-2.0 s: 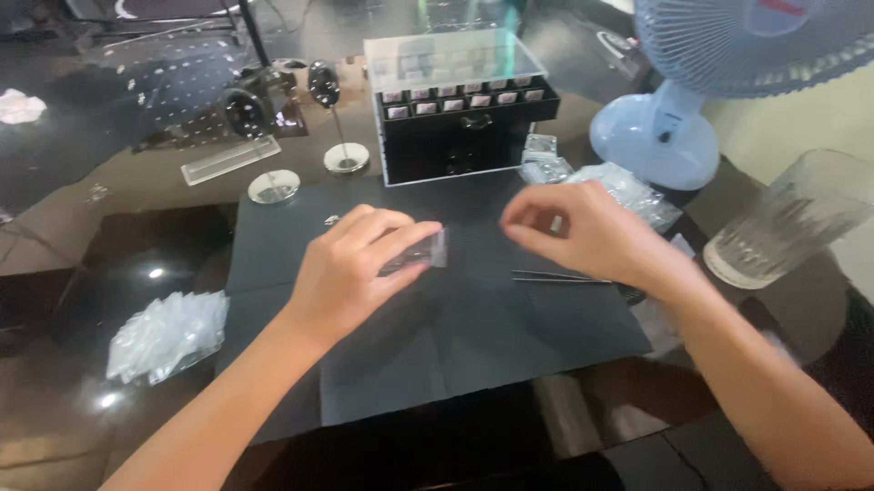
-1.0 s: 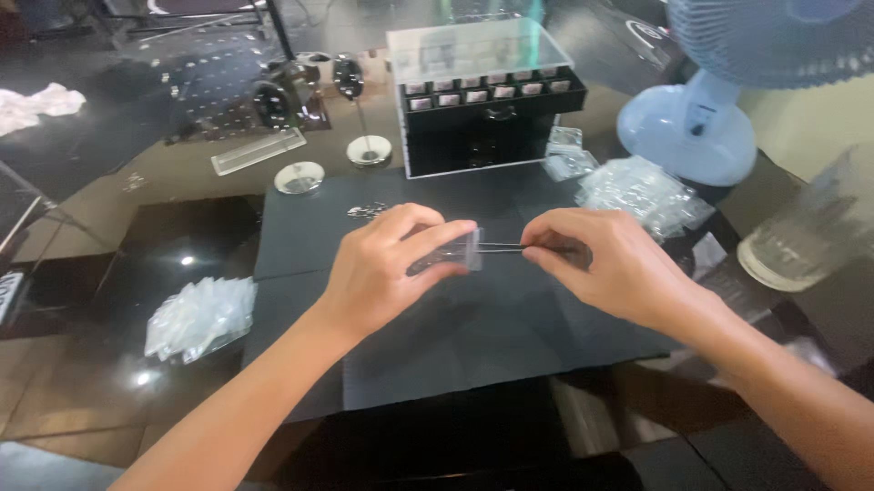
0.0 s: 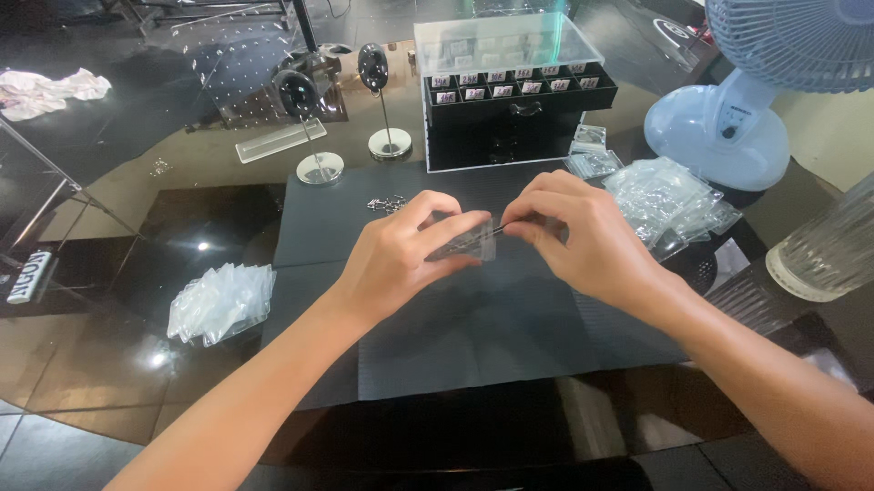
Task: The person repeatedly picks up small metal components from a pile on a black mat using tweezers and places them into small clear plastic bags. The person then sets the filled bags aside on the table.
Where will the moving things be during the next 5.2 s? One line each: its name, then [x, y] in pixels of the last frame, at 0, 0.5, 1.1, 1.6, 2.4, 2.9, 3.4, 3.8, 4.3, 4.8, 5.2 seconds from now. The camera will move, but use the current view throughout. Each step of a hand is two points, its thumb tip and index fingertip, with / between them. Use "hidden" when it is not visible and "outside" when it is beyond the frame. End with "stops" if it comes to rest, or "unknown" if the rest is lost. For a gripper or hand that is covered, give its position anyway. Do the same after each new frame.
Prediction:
metal tweezers: [503, 229] [515, 201] [503, 220] [440, 187] [593, 260] [613, 262] stops
small clear plastic bag: [470, 241] [390, 216] hidden hidden hidden hidden hidden hidden hidden hidden hidden
small clear plastic bag: hidden hidden hidden hidden hidden hidden hidden hidden hidden [589, 205] [640, 150]
tiny metal component: hidden [468, 213] [466, 231] [402, 201] hidden hidden hidden hidden hidden hidden hidden
left hand: [471, 259]/[480, 217] [404, 241]/[398, 197] [236, 312]/[212, 238] [360, 109]/[365, 132] [396, 179]/[389, 200] [409, 194]/[400, 211] [412, 199]/[404, 218] [416, 200]/[407, 220] [421, 205]/[410, 225] [472, 237]/[467, 242] [472, 255]/[470, 263]
right hand: [512, 225]/[506, 223] [534, 195]/[532, 195] [527, 209]/[526, 215] [454, 178]/[456, 187] [600, 268]/[590, 262] [646, 189]/[653, 159] [653, 198]/[665, 165] [653, 194]/[662, 160] [654, 191]/[684, 170] [585, 184]/[605, 174] [642, 138]/[647, 141]

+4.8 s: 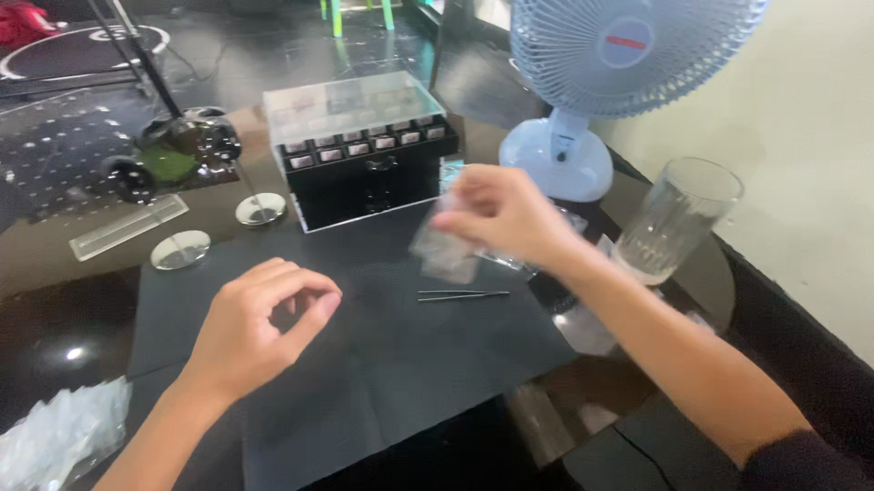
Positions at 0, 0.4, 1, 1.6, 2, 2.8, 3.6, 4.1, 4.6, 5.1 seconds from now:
metal tweezers: [463, 295] [463, 295] [463, 295] [463, 295] [463, 295] [463, 295] [463, 295] [463, 295] [453, 297] [445, 299]
small clear plastic bag: [445, 243] [485, 184] [514, 185] [490, 188] [350, 295] [331, 326] [332, 296] [328, 297] [329, 290] [287, 272]
left hand: [336, 297]/[334, 302] [344, 313]/[345, 321] [340, 313]/[343, 327] [339, 309]/[340, 322] [353, 301]/[339, 279] [328, 304]/[321, 306] [349, 315]/[336, 271] [350, 312]/[333, 268] [338, 301]/[330, 267] [306, 283]/[284, 244]
right hand: [437, 225]/[453, 213] [483, 174]/[488, 176] [513, 176]/[533, 176] [472, 192]/[490, 186] [349, 278]/[346, 291] [343, 310]/[337, 315] [355, 294]/[352, 289] [350, 290]/[348, 287] [355, 280]/[348, 274] [471, 304]/[470, 292]

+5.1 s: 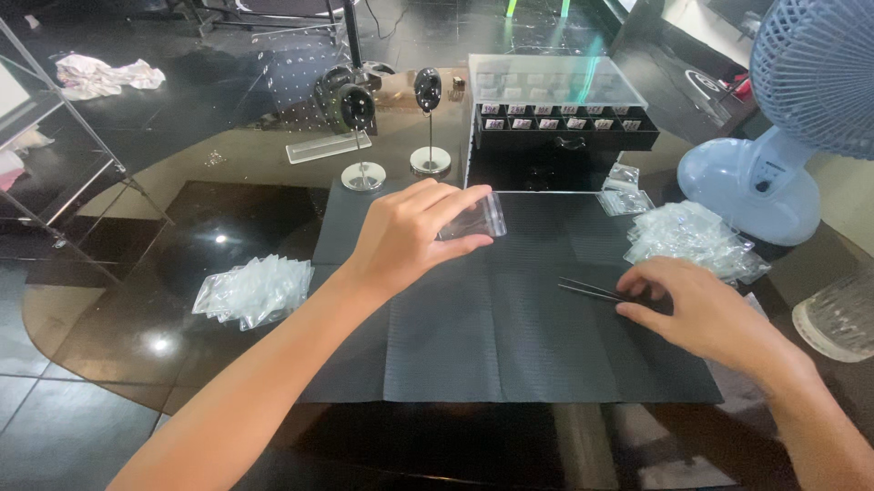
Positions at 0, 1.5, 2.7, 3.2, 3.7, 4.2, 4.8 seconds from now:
metal tweezers: [608, 293] [536, 247] [559, 204] [466, 198] [472, 198] [588, 259] [587, 268]
small clear plastic bag: [478, 220] [501, 258] [457, 214] [407, 167] [406, 171] [261, 253] [270, 290]
tiny metal component: hidden hidden [508, 213] [436, 210] hidden hidden hidden
left hand: [490, 235]/[486, 195] [510, 276]/[514, 235] [472, 232]/[474, 192] [426, 176]/[421, 134] [425, 179]/[421, 141] [280, 267]/[286, 234] [290, 302]/[298, 270]
right hand: [622, 309]/[622, 297] [549, 247]/[538, 237] [579, 196]/[577, 202] [483, 197]/[481, 197] [489, 199]/[484, 195] [597, 270]/[593, 267] [594, 276]/[592, 277]

